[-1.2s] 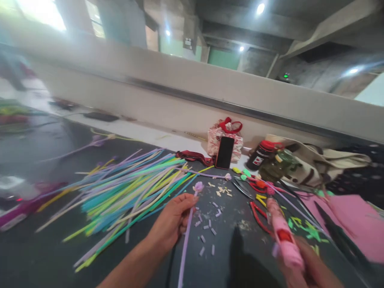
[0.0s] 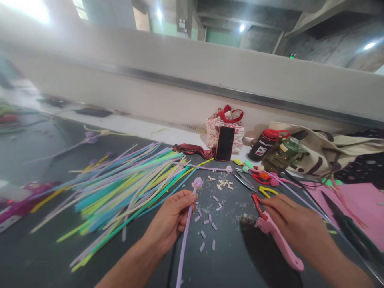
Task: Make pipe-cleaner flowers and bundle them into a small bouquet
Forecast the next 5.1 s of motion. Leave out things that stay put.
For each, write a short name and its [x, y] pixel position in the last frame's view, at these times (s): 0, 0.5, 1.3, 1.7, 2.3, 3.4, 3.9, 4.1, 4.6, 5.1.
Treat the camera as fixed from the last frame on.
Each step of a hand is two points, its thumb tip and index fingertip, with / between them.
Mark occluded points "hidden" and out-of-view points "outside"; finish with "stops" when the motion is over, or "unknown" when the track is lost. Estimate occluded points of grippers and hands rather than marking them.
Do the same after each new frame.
purple pipe-cleaner flower with long stem: [188, 222] [188, 221] [194, 226] [194, 219] [189, 219] [186, 231] [187, 236] stops
short cream pipe-cleaner piece: hidden hidden [209, 201] [197, 199] [193, 198] [207, 199] [202, 202] stops
left hand: [198, 195]/[191, 205] [197, 197]/[191, 208] [201, 199]/[197, 207] [194, 194]/[194, 201] [193, 192]/[193, 208] [200, 205]/[195, 211] [202, 208]/[197, 212] stops
right hand: [267, 208]/[261, 205] [232, 186]/[233, 188] [210, 204]/[210, 201] [201, 198]/[198, 199] [193, 193]/[198, 203] [214, 194]/[215, 199] [209, 199]/[207, 203] [210, 196]/[208, 200] [209, 195]/[209, 198] [208, 194]/[207, 198]

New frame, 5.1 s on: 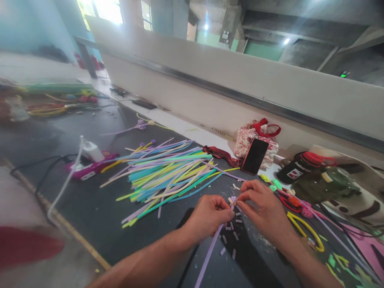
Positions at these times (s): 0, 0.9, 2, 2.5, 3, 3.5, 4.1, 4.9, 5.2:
purple pipe-cleaner flower with long stem: [217, 234] [216, 223] [210, 234] [208, 235] [200, 237] [207, 236] [208, 238] [209, 235] [210, 241]
short cream pipe-cleaner piece: [234, 203] [233, 195] hidden hidden hidden hidden hidden hidden hidden
left hand: [233, 214]/[229, 216] [233, 203]/[229, 209] [234, 214]/[229, 219] [232, 214]/[229, 218] [234, 212]/[230, 215] [233, 212]/[228, 217] [233, 212]/[229, 218] [231, 210]/[229, 217] [229, 215]/[230, 220]
right hand: [240, 200]/[239, 204] [263, 194]/[255, 190] [244, 200]/[234, 200] [241, 199]/[239, 205] [240, 201]/[239, 204] [243, 206]/[230, 193] [241, 204]/[229, 189] [241, 203]/[229, 185] [241, 207]/[223, 188]

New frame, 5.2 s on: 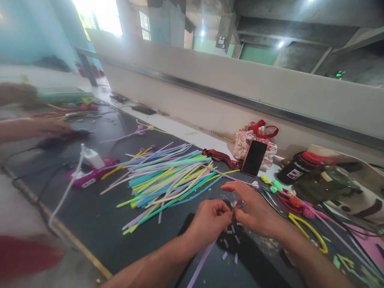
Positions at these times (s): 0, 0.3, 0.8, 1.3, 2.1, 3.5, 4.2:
purple pipe-cleaner flower with long stem: [211, 246] [211, 248] [212, 230] [202, 230] [212, 232] [208, 232] [219, 233]
pink hot glue gun: [301, 262] [301, 262] [301, 262] [301, 262] [301, 262] hidden [307, 268]
left hand: [229, 218]/[231, 224] [227, 220]/[231, 225] [232, 207]/[232, 214] [229, 205]/[231, 211] [233, 213]/[233, 222] [229, 200]/[231, 209] [233, 208]/[232, 208]
right hand: [241, 209]/[223, 191] [242, 213]/[221, 193] [277, 185]/[268, 185] [273, 221]/[285, 246] [249, 216]/[242, 216] [265, 217]/[262, 216] outside/[329, 279]

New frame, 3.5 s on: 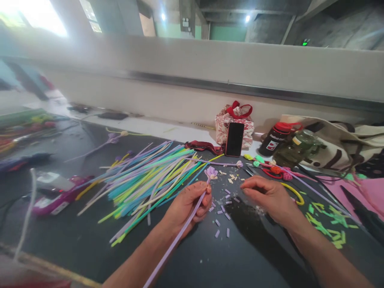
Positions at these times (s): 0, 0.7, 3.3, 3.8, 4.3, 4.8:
purple pipe-cleaner flower with long stem: [188, 220] [202, 217] [210, 216] [214, 217] [219, 228] [206, 213]
left hand: [207, 185]/[209, 193] [213, 191]/[212, 192] [214, 191]/[213, 198] [221, 197]/[219, 204] [230, 214]/[227, 220] [215, 192]/[215, 199]
right hand: [244, 190]/[241, 190] [301, 234]/[303, 224] unknown

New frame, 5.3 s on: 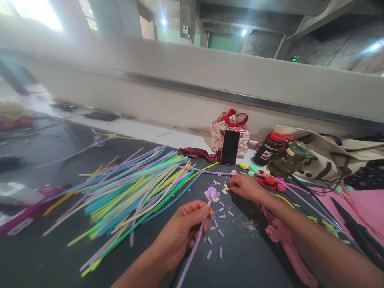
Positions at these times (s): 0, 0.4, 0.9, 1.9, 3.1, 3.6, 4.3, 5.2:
purple pipe-cleaner flower with long stem: [200, 230] [203, 230] [199, 229] [197, 233] [194, 254] [192, 260] [185, 262] [191, 249]
short cream pipe-cleaner piece: hidden [224, 205] [218, 204] [205, 203] [219, 213] [222, 215] [219, 214] [216, 205]
left hand: [210, 208]/[210, 217] [210, 203]/[207, 212] [203, 199]/[202, 207] [202, 198]/[201, 213] [217, 220]/[212, 228] [218, 226]/[214, 232] [218, 227]/[214, 231] [214, 216]/[215, 222]
right hand: [234, 188]/[232, 190] [231, 203]/[230, 208] [215, 205]/[215, 210] [207, 199]/[208, 205] [225, 209]/[223, 213] [227, 212]/[226, 216] [224, 210]/[223, 213] [230, 198]/[219, 193]

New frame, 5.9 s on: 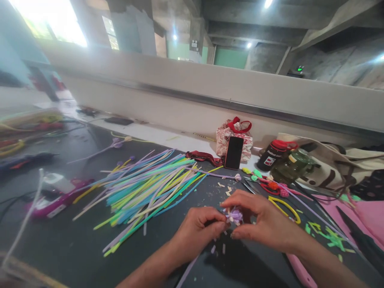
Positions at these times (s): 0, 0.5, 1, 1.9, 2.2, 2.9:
purple pipe-cleaner flower with long stem: [207, 244] [205, 245] [207, 237] [207, 239] [207, 234] [206, 235]
left hand: [225, 226]/[227, 237] [224, 225]/[226, 236] [221, 218]/[225, 226] [222, 219]/[228, 224] [220, 212]/[222, 222] [223, 217]/[224, 230]
right hand: [235, 234]/[222, 212] [229, 226]/[223, 220] [235, 239]/[222, 195] [226, 218]/[226, 213] [237, 203]/[229, 187] [230, 220]/[221, 203]

